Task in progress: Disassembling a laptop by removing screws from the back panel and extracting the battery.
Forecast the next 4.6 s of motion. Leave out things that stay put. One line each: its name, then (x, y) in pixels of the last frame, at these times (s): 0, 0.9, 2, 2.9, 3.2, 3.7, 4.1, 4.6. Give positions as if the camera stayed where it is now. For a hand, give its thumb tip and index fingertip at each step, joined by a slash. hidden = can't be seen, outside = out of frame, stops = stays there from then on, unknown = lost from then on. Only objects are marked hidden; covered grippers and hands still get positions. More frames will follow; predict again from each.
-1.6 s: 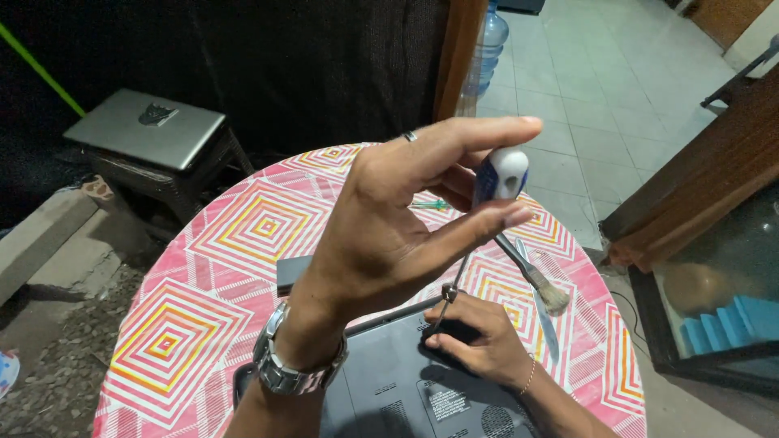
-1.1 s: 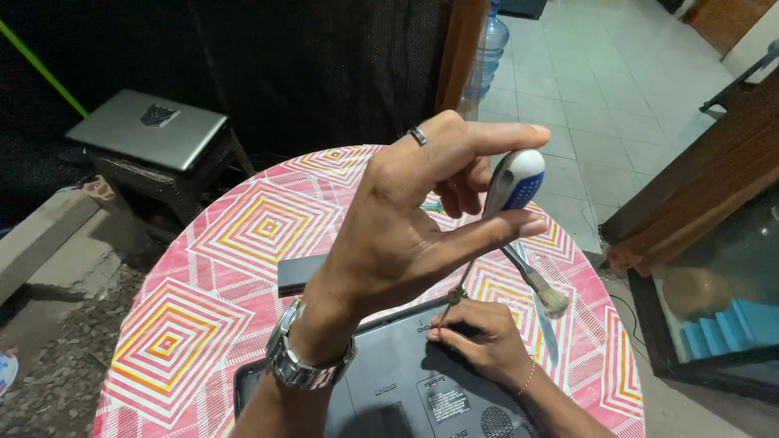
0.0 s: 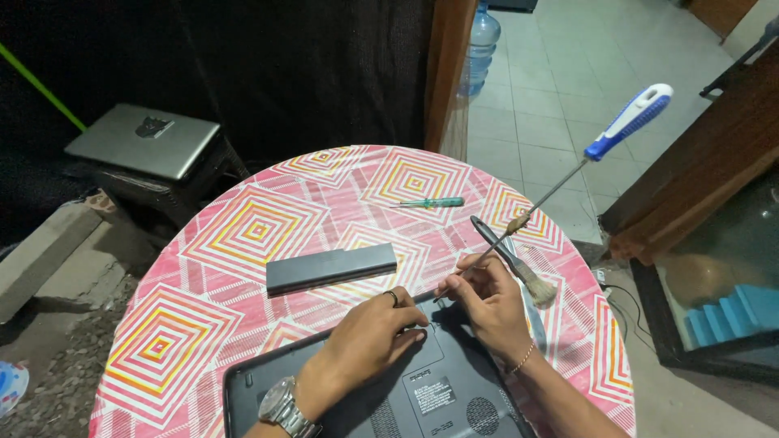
long screwdriver with blue and white handle: (570, 175) (552, 176) (496, 194) (440, 228) (442, 233) (442, 217) (422, 223) (446, 212)
left hand: (421, 333)/(424, 325) (427, 326)/(413, 323) (410, 339)/(415, 329) (435, 286)/(454, 259) (450, 288)/(450, 278) (432, 287)/(439, 265) (428, 292)/(443, 256) (436, 293)/(438, 259)
right hand: (450, 279)/(459, 271) (446, 280)/(448, 271) (421, 321)/(425, 308) (422, 326)/(409, 313) (411, 330)/(422, 323) (413, 324)/(421, 320) (418, 322)/(416, 318) (418, 319)/(417, 321)

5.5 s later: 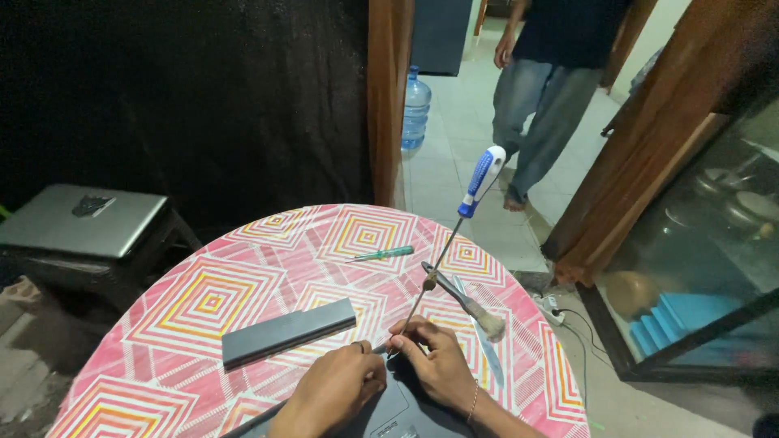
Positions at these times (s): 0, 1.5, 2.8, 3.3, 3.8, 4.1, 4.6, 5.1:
long screwdriver with blue and white handle: (459, 224) (408, 245) (403, 262) (403, 262) (413, 276) (411, 258) (383, 325) (422, 255)
left hand: (380, 385)/(376, 387) (385, 356)/(392, 342) (388, 358)/(392, 348) (390, 358)/(389, 350) (395, 363)/(385, 359) (393, 360)/(391, 341) (398, 362)/(382, 361) (391, 355)/(393, 342)
right hand: (395, 339)/(391, 338) (383, 372)/(381, 374) (376, 379)/(378, 379) (374, 382)/(379, 378) (376, 381)/(392, 380) (386, 372)/(384, 375) (384, 371)/(383, 370) (379, 374)/(384, 377)

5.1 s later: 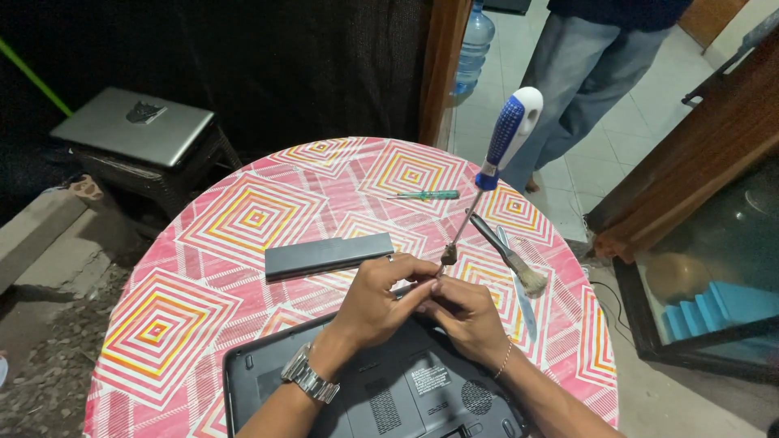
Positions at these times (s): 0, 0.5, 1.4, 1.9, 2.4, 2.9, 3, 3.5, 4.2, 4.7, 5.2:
long screwdriver with blue and white handle: (482, 189) (445, 206) (436, 204) (460, 195) (333, 130) (348, 120) (348, 125) (381, 155) (493, 165) (488, 174) (475, 185)
left hand: (436, 285)/(439, 273) (434, 288)/(418, 287) (436, 287)/(430, 291) (426, 278)/(430, 267) (370, 226)/(368, 209) (372, 218)/(370, 200) (369, 228)/(367, 211) (411, 253)/(399, 243) (428, 291)/(437, 269) (431, 286)/(442, 265) (435, 280)/(450, 263)
right hand: (419, 302)/(423, 306) (411, 314)/(419, 309) (410, 316)/(419, 310) (417, 302)/(412, 295) (414, 318)/(421, 317) (416, 318)/(424, 312) (415, 317)/(422, 309) (429, 296)/(423, 292) (424, 304)/(422, 287) (418, 303)/(426, 292) (423, 305)/(425, 300)

